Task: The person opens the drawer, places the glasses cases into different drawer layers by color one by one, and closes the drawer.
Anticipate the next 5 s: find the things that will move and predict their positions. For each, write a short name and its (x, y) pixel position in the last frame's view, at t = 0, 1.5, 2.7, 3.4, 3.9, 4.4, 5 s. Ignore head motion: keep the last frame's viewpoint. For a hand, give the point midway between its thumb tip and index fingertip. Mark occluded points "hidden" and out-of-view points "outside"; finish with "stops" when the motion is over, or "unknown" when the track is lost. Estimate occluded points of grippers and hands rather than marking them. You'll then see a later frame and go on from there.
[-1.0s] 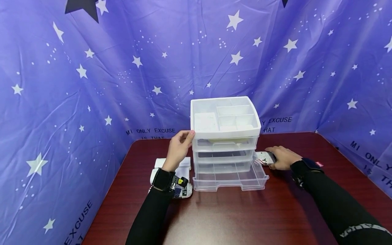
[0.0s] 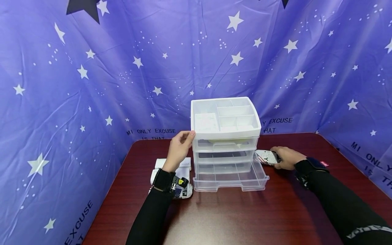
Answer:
flag and newsprint glasses case: (269, 158) (284, 153) (270, 153) (255, 154) (246, 156) (235, 161) (229, 165)
right hand: (278, 159) (292, 155) (277, 155) (262, 154) (253, 156) (242, 161) (234, 166)

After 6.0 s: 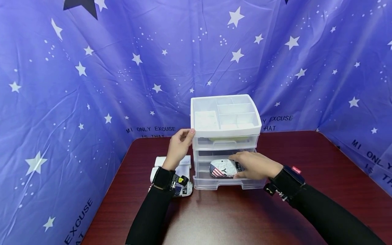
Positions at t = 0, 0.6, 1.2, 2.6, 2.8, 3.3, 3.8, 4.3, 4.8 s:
flag and newsprint glasses case: (231, 168) (231, 168) (231, 168) (230, 160) stops
right hand: (236, 169) (240, 169) (245, 174) (243, 165) (243, 165) (244, 164) (251, 152) (262, 142) (262, 140)

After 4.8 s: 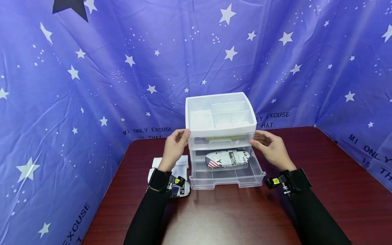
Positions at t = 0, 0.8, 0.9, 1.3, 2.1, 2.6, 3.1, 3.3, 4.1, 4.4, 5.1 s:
flag and newsprint glasses case: (171, 189) (171, 189) (171, 189) (171, 189) (168, 190) (169, 191) (167, 190) (165, 188) (166, 168) (173, 162) (202, 158)
left hand: (194, 131) (187, 155) (185, 162) (178, 184) (175, 193) (174, 194) (172, 192) (169, 190) (169, 170) (177, 165) (203, 161)

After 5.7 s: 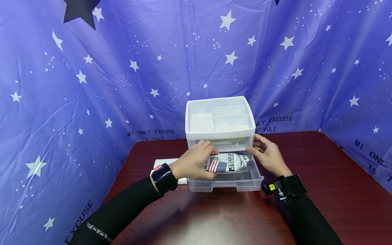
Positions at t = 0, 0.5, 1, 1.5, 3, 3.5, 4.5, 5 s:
flag and newsprint glasses case: (217, 164) (221, 166) (226, 166) (231, 170) (230, 172) stops
left hand: (221, 165) (224, 167) (229, 168) (234, 170) stops

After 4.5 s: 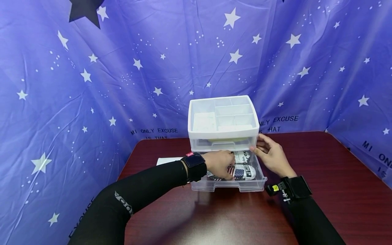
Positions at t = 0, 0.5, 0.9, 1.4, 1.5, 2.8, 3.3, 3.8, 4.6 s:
left hand: (237, 174) (238, 173) (240, 173) (240, 179) (241, 182) stops

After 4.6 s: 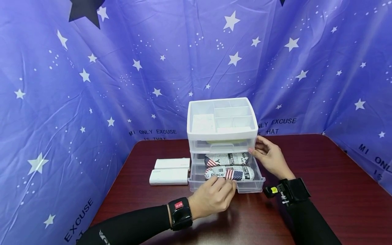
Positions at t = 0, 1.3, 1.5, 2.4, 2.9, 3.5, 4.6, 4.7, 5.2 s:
clear plastic drawer: (226, 176) (225, 170) (225, 169) (224, 165) (223, 162) (223, 160) stops
left hand: (239, 186) (235, 177) (236, 175) (234, 169) (234, 165) (234, 162) (233, 158) stops

